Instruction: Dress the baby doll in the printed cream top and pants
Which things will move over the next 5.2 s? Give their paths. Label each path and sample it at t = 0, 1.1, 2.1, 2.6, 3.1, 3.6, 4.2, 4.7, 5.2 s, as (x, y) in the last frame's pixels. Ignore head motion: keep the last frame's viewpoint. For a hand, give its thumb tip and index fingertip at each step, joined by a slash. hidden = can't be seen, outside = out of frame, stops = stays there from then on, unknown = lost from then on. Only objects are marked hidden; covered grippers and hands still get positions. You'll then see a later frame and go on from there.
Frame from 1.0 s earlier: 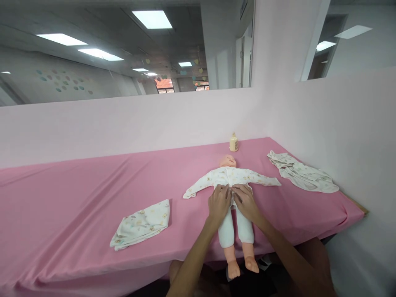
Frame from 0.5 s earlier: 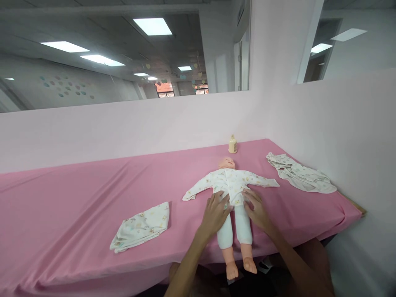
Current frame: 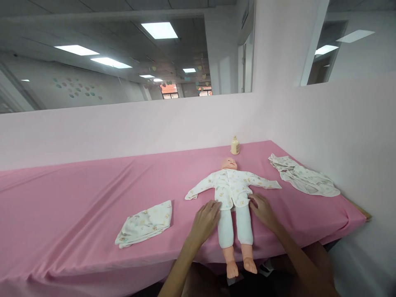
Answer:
printed cream baby pants: (146, 224) (146, 224) (146, 224) (146, 224) (146, 224) (146, 224) (146, 224) (148, 219) (197, 211)
printed cream baby top: (231, 186) (232, 179) (231, 177) (231, 177) (231, 177) (230, 177) (229, 177) (232, 178) (232, 178)
left hand: (218, 210)/(221, 205) (212, 191)/(211, 184) (213, 184)/(215, 171) (216, 190)/(216, 174) (215, 186)/(218, 172) (212, 182)/(214, 179) (200, 191)/(200, 186) (150, 226)/(153, 225) (178, 195)/(180, 203)
right hand: (251, 201)/(247, 199) (249, 189)/(250, 181) (245, 182)/(243, 172) (246, 194)/(243, 174) (247, 185)/(242, 171) (246, 183)/(244, 175) (249, 178)/(254, 176) (257, 214)/(257, 210) (212, 249)/(215, 212)

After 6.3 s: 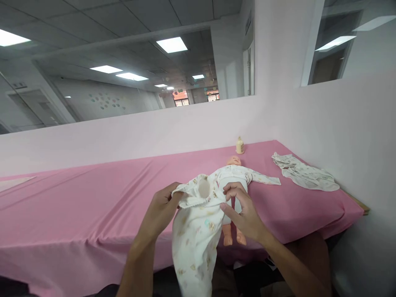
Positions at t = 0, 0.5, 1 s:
printed cream baby pants: (198, 224) (204, 223) (223, 202)
left hand: (183, 193)/(183, 202) (189, 179)/(193, 174) (191, 172)/(200, 170)
right hand: (224, 206)/(225, 203) (218, 185)/(212, 184) (242, 156)/(239, 152)

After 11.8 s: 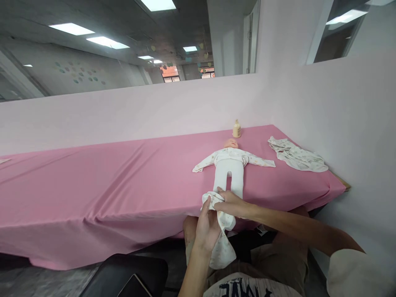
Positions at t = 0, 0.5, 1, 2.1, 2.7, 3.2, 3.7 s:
printed cream baby pants: (222, 224) (223, 209) (223, 209) (221, 196) (223, 198) (221, 197) (222, 187)
left hand: (213, 197)/(218, 190) (221, 206)/(225, 203) (220, 210)/(218, 202) (216, 205)/(211, 197) (230, 185)/(228, 181) (214, 171)/(213, 170) (216, 167)/(219, 166)

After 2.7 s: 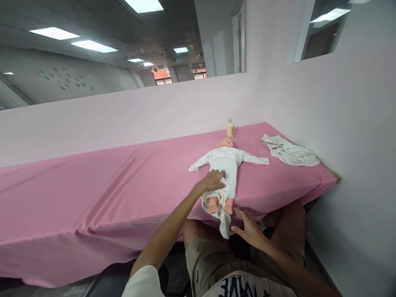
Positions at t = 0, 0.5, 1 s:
printed cream baby pants: (219, 200) (217, 199) (217, 189)
left hand: (225, 186)/(223, 182) (208, 173)/(208, 172) (210, 169)/(213, 167)

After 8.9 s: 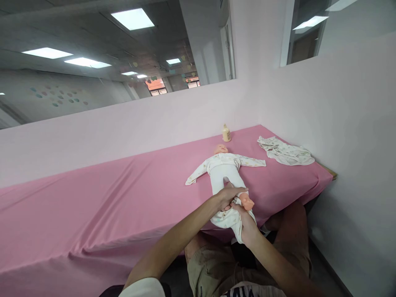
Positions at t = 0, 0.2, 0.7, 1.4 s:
printed cream baby pants: (231, 219) (237, 218) (245, 228) (243, 215)
left hand: (246, 187)/(236, 188) (244, 187)/(228, 181) (241, 186)/(227, 173) (241, 193)/(238, 185)
right hand: (229, 204)/(231, 201) (240, 202)/(240, 199) (249, 210)/(243, 206) (243, 191)/(239, 192)

